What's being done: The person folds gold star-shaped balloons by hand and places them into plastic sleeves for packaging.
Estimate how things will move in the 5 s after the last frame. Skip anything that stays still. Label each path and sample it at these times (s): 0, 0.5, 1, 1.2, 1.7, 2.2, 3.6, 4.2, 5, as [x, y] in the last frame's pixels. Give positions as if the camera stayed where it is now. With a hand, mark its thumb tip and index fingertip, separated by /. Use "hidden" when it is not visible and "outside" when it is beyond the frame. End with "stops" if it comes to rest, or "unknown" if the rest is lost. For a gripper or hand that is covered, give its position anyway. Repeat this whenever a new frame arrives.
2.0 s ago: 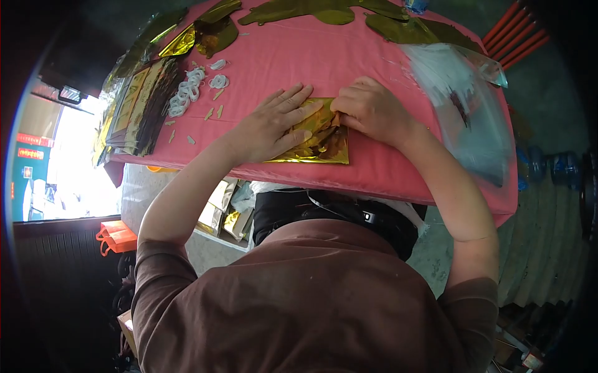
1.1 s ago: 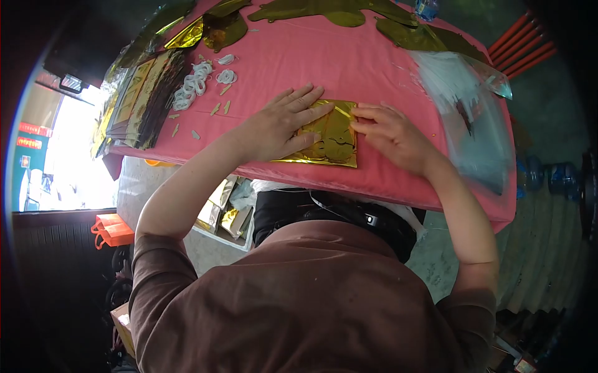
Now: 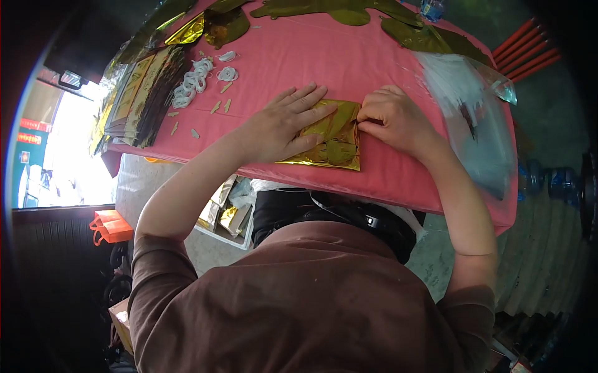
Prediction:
folded gold foil balloon: [327, 134] [328, 134] [328, 134] [327, 134] [327, 134] [327, 136] [327, 134] [326, 134] [313, 146]
right hand: [364, 126]/[366, 121] [362, 124]/[359, 113] [361, 125]/[355, 116] [355, 122]/[354, 115] [356, 118]/[361, 115] [346, 119]/[352, 118] [355, 183]/[355, 132] [358, 128]/[353, 99] [345, 159]/[335, 120]

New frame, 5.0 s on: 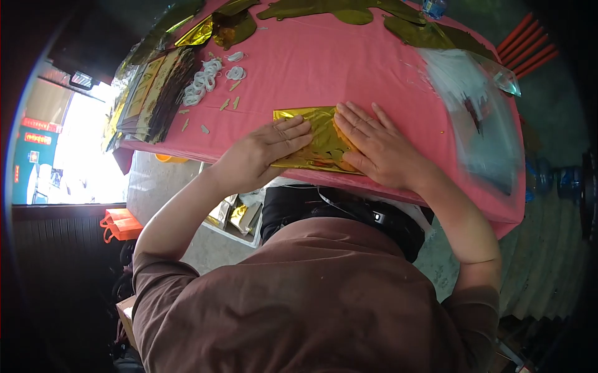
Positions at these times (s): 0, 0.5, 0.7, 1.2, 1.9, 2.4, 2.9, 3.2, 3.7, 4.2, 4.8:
folded gold foil balloon: [318, 139] [331, 61] [345, 54] [362, 47] [371, 43] [360, 65] [362, 92] [365, 94] [363, 105] [362, 108] [362, 98]
left hand: [292, 163]/[310, 131] [306, 76]/[320, 70] [320, 70]/[336, 67] [330, 83]/[333, 76] [360, 138]/[363, 132] [335, 41]/[338, 28] [351, 76]/[354, 71] [352, 96]/[354, 91] [351, 151]/[358, 100] [360, 151]/[367, 112] [344, 133]/[357, 111]
right hand: [349, 152]/[339, 114] [361, 96]/[347, 91] [360, 82]/[352, 81] [373, 77]/[367, 73] [385, 73]/[381, 68] [376, 97]/[380, 93] [375, 106]/[378, 98] [378, 107]/[377, 99] [380, 107]/[378, 97] [382, 100]/[382, 99] [380, 105]/[376, 95]

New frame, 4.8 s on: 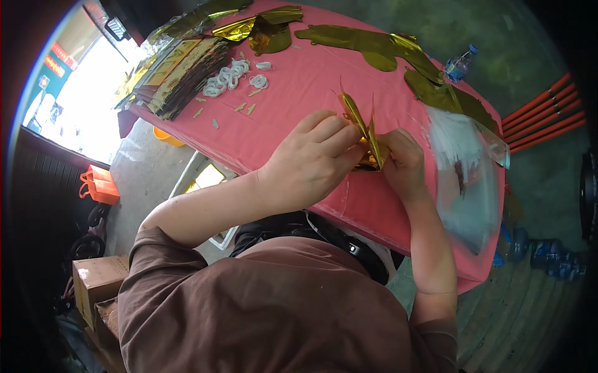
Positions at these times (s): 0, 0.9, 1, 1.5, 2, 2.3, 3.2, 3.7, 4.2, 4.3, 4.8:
folded gold foil balloon: [365, 140] [365, 142] [365, 139] [346, 127] [353, 132] [372, 142] [378, 147] [375, 145] stops
left hand: [342, 167]/[358, 150] [340, 154]/[334, 152] [341, 148]/[341, 145] [356, 93]/[362, 71] [347, 118]/[343, 118] [368, 130]/[358, 124] [366, 170]/[385, 141] [363, 170]/[383, 140] [357, 169]/[378, 132] [353, 166]/[369, 122] [341, 134]/[349, 114]
right hand: [378, 150]/[378, 141] [376, 150]/[376, 142] [378, 148]/[376, 141] [371, 144]/[366, 144] [374, 146]/[373, 151] [388, 156]/[387, 149] [391, 163]/[406, 138] [389, 148]/[399, 124] [377, 155]/[394, 127] stops

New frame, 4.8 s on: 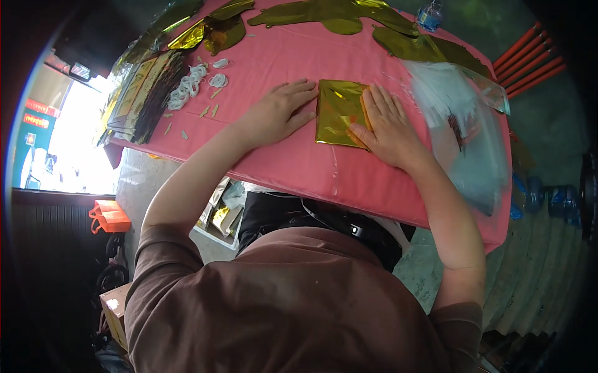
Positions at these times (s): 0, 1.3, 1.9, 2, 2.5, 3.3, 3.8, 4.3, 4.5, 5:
folded gold foil balloon: [347, 114] [348, 116] [347, 119] [347, 118] [355, 112] [344, 97] [346, 106] [349, 112] stops
left hand: [309, 112]/[313, 88] [356, 79]/[355, 78] [355, 81]/[353, 75] [353, 80]/[351, 75] [362, 116]/[367, 97] [368, 142]/[378, 121] [358, 152]/[363, 147] [340, 152]/[344, 148] [325, 147]/[322, 142] [350, 123]/[356, 95]
right hand: [354, 125]/[370, 89] [356, 120]/[369, 89] [364, 117]/[373, 89] stops

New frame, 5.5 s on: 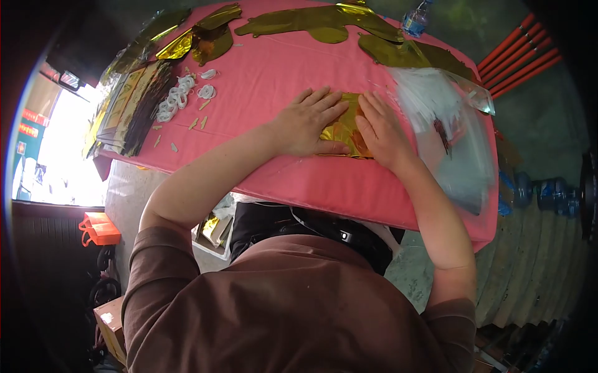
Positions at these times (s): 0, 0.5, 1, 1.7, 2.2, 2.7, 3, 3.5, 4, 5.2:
folded gold foil balloon: [343, 126] [331, 123] stops
cardboard backing card: [125, 103] [125, 103] [125, 103] [125, 103] [125, 103] [125, 103] [122, 100] [122, 101] [89, 59] [249, 140]
left hand: [341, 149]/[343, 100] [327, 166]/[316, 120] [293, 163]/[286, 161] [284, 193]/[292, 185] [157, 82]/[151, 79] [170, 65]/[161, 52] [154, 59]/[145, 51] [152, 63]/[140, 67] unknown
right hand: [356, 121]/[360, 94] [342, 125]/[345, 95] stops

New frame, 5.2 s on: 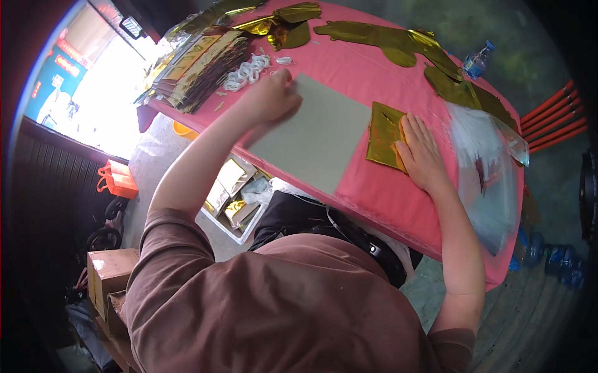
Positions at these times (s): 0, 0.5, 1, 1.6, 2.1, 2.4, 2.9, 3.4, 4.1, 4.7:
folded gold foil balloon: [391, 138] [391, 138] [391, 138] [391, 138] [388, 139] [390, 140] [389, 139] [389, 138] [401, 133] [446, 108]
cardboard backing card: [309, 132] [323, 155] stops
small white ribbon coil: [284, 61] [305, 91] [338, 144] [346, 142] stops
left hand: [296, 98]/[288, 77] [290, 61]/[285, 54] [336, 147]/[342, 142] [380, 105]/[370, 104] [386, 114]/[378, 109] [394, 116]/[384, 108] [392, 121]/[387, 104] [392, 121]/[389, 111] [410, 107]/[403, 104] [346, 159]/[357, 127]

